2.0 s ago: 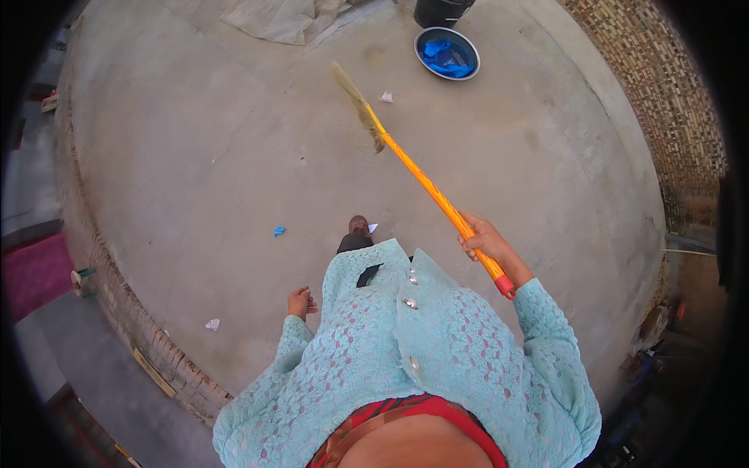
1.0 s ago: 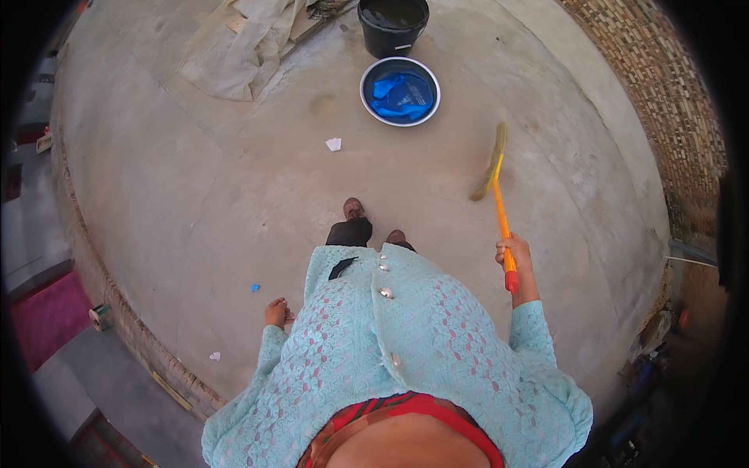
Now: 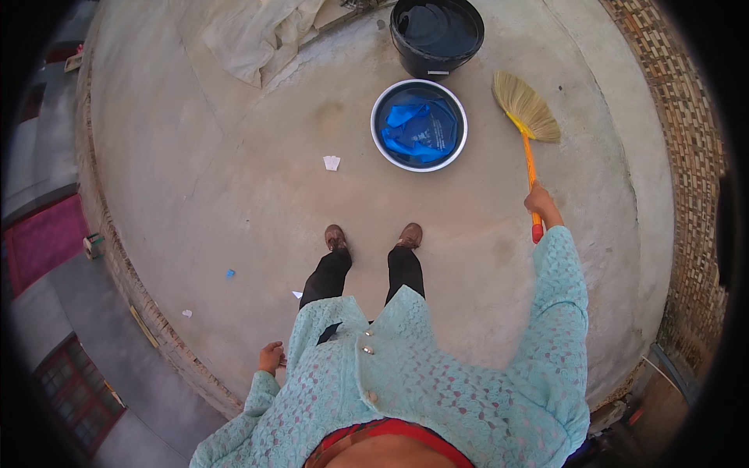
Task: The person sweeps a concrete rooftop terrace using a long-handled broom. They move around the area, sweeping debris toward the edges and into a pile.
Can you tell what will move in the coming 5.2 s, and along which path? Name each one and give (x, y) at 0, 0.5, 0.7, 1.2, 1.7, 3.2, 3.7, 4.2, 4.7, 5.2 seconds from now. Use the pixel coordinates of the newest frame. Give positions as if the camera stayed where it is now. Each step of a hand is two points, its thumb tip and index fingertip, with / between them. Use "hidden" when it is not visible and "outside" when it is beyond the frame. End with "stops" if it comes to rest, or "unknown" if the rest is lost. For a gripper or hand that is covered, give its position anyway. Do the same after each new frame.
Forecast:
straw broom with orange handle: (528, 150) (485, 229) (438, 240) (292, 248) (213, 207) (167, 174) (128, 220) (184, 302) (181, 238) (128, 208)
squarish white paper scrap: (331, 163) (331, 163) (331, 163) (302, 160) (162, 192) (100, 270) stops
triangular white paper scrap: (297, 295) (297, 295) (297, 295) (297, 295) (297, 295) (297, 295) (297, 295) (258, 291) (207, 283) (109, 220)
left hand: (281, 348)/(282, 343) (282, 320)/(284, 314) (281, 325)/(284, 319) (276, 328)/(278, 322) (271, 336)/(273, 330) (256, 322)/(260, 319) (280, 305)/(286, 302) (329, 284)/(336, 280) (299, 299)/(306, 295) (294, 299)/(301, 295)
right hand: (533, 200)/(538, 180) (500, 295)/(506, 266) (463, 304)/(468, 274) (313, 281)/(315, 266) (269, 259)/(271, 216) (160, 163)/(164, 164) (131, 206)/(135, 205) (172, 272)/(175, 272) (162, 203)/(168, 205) (128, 192)/(132, 186)

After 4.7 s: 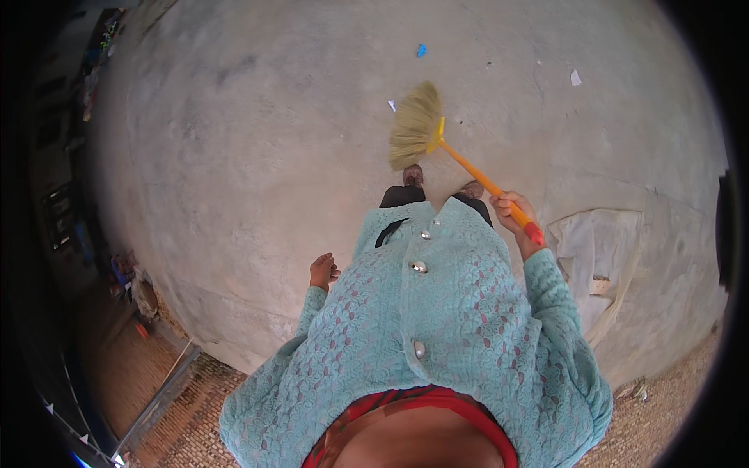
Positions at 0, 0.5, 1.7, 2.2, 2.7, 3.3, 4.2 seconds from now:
straw broom with orange handle: (460, 160) (557, 153) (555, 129) (404, 103) (500, 117) (518, 102) (516, 128)
triangular white paper scrap: (392, 105) (580, 142) (580, 142) (580, 142) (580, 142) (580, 142) hidden
left hand: (330, 259)/(332, 253) (331, 241)/(332, 235) (319, 252)/(319, 246) (330, 242)/(331, 237) (322, 210)/(323, 203) (331, 239)/(331, 233) (342, 230)/(344, 224)
right hand: (505, 196)/(498, 196) (552, 212)/(560, 189) (538, 167)/(546, 152) (448, 157)/(442, 129) (534, 160)/(530, 151) (530, 166)/(531, 146) (534, 151)/(530, 146)

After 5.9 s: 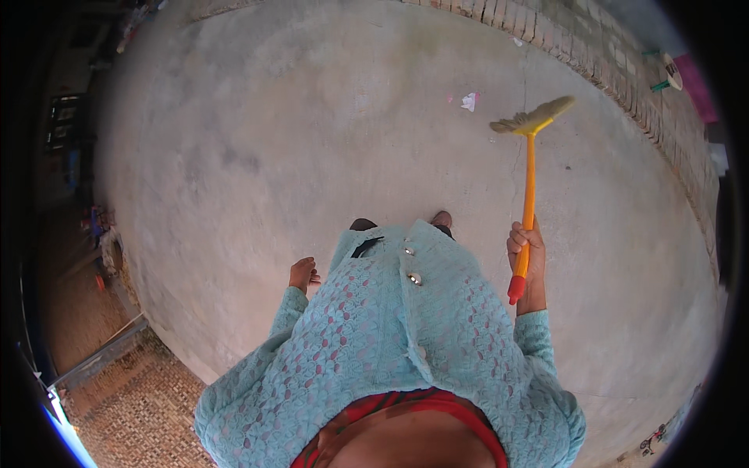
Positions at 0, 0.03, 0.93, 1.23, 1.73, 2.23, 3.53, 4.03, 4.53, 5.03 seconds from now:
straw broom with orange handle: (530, 170) (517, 162) (481, 138) (392, 76) (388, 52) (522, 115) (437, 45) (596, 135) (528, 62) (514, 29)
crumpled white paper: (469, 102) (469, 102) (478, 132) (554, 214) stops
left hand: (313, 262)/(314, 257) (313, 263)/(314, 258) (284, 225)/(289, 223) (281, 259)/(284, 257) (300, 274)/(302, 270) (288, 239)/(292, 237) (297, 278)/(295, 277) (311, 210)/(316, 205) (325, 199)/(329, 200) (373, 113)/(375, 114)
right hand: (521, 230)/(527, 210) (516, 225)/(520, 203) (493, 180)/(491, 179) (432, 162)/(427, 149) (420, 68)/(414, 69) (549, 155)/(542, 151) (458, 73)/(455, 71) (592, 169)/(590, 166) (558, 144)/(550, 123) (542, 62)/(537, 58)

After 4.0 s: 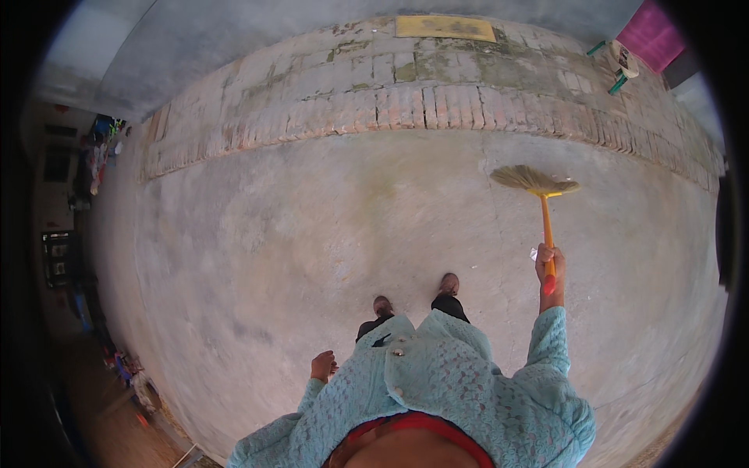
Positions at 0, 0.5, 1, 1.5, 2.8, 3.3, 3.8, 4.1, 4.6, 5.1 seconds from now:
straw broom with orange handle: (545, 213) (465, 196) (444, 144) (557, 97) (517, 25) (553, 60) (634, 133) (608, 120) (623, 155) (591, 127)
left hand: (332, 358)/(334, 351) (340, 348)/(343, 347) (351, 269)/(353, 265) (359, 217)/(360, 215) (413, 136)/(412, 139) (415, 131)/(414, 133) (445, 90)/(443, 93) (449, 98)/(447, 101) (446, 92)/(443, 96) (458, 94)/(456, 97)
right hand: (548, 248)/(546, 245) (506, 274)/(498, 246) (479, 176)/(473, 170) (572, 156)/(570, 156) (557, 56)/(552, 55) (589, 93)/(582, 91) (636, 161)/(634, 159) (620, 157)/(615, 154) (623, 179)/(622, 180) (603, 162)/(596, 165)

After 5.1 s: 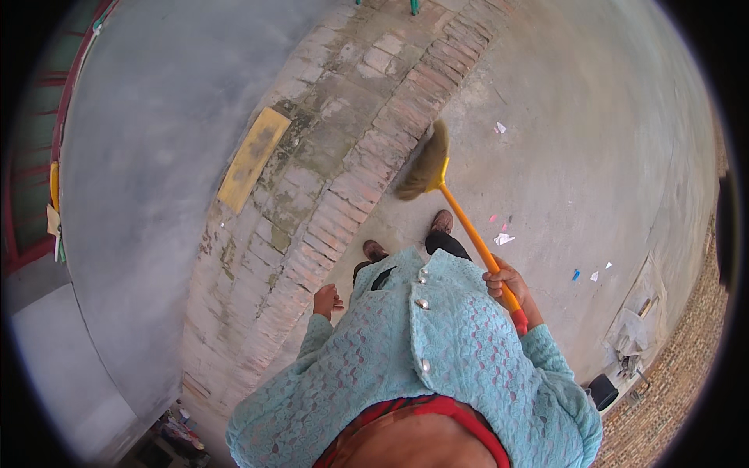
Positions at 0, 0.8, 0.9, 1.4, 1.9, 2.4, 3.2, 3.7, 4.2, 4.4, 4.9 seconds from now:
straw broom with orange handle: (458, 211) (528, 151) (517, 149) (550, 110) (523, 89) (564, 55) (587, 92) (623, 114) (562, 206) (565, 157) (614, 101)
left hand: (333, 289)/(334, 283) (338, 276)/(337, 270) (338, 272)/(337, 265) (338, 291)/(338, 295) (379, 189)/(378, 185) (381, 209)/(379, 206) (413, 135)/(408, 134) (434, 86)/(431, 88) (438, 53)/(437, 57) (436, 42)/(433, 45) (431, 51)/(428, 54)
right hand: (494, 279)/(490, 254) (537, 227)/(538, 202) (538, 214)/(533, 193) (555, 156)/(557, 142) (568, 130)/(555, 120) (576, 95)/(574, 85) (596, 128)/(594, 120) (616, 160)/(615, 157) (565, 205)/(564, 207) (562, 158)/(563, 161) (605, 113)/(604, 114)

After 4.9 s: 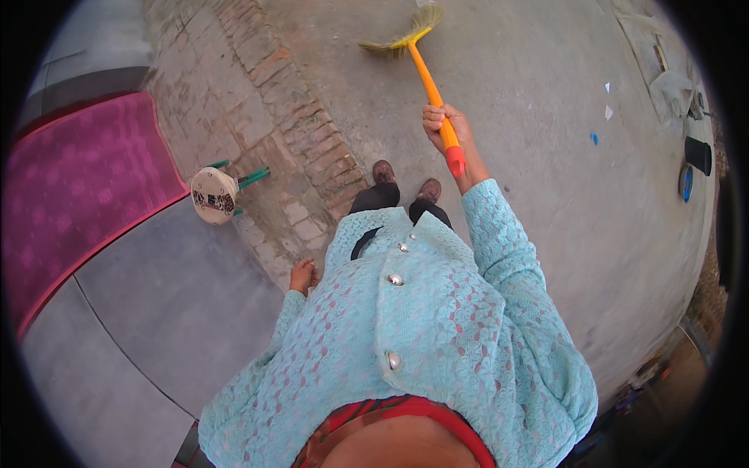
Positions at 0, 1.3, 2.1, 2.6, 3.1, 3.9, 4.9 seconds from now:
straw broom with orange handle: (423, 70) (505, 126) (559, 285) (571, 152) (620, 158) (648, 216) (693, 178)
left hand: (310, 262)/(312, 257) (316, 206)/(317, 200) (336, 184)/(337, 177) (358, 210)/(356, 201) (413, 168)/(412, 163) (486, 131)/(481, 128) (583, 82)/(576, 80)
right hand: (437, 111)/(437, 108) (502, 198)/(501, 178) (546, 292)/(547, 292) (554, 189)/(555, 184) (604, 240)/(606, 217) (639, 220)/(639, 220) (689, 211)/(687, 204)

